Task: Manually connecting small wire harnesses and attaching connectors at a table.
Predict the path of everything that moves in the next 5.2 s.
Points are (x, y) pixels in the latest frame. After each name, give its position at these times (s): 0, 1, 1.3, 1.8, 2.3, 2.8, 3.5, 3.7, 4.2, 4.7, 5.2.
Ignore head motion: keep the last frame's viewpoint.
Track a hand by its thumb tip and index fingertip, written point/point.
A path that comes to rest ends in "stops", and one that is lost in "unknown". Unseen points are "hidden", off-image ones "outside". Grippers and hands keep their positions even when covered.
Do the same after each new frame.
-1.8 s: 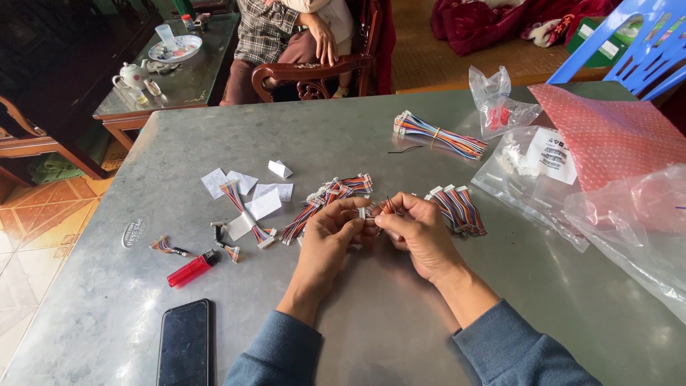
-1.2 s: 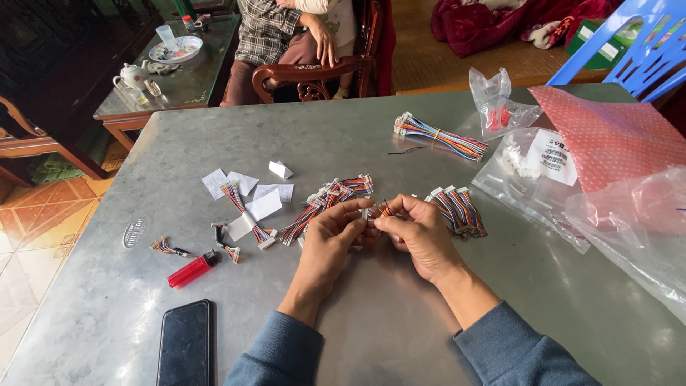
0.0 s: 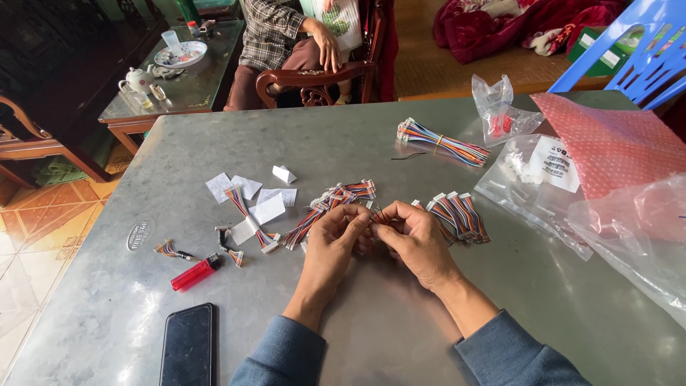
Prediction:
right hand: (369, 228)/(371, 228) (379, 229)/(386, 227) (375, 228)/(381, 224) (376, 227)/(383, 225) (379, 229)/(386, 227) (378, 223)/(381, 226) (379, 225)/(389, 226) (380, 227)/(388, 228) (377, 227)/(385, 228) (374, 226)/(381, 225) (382, 228)/(394, 228)

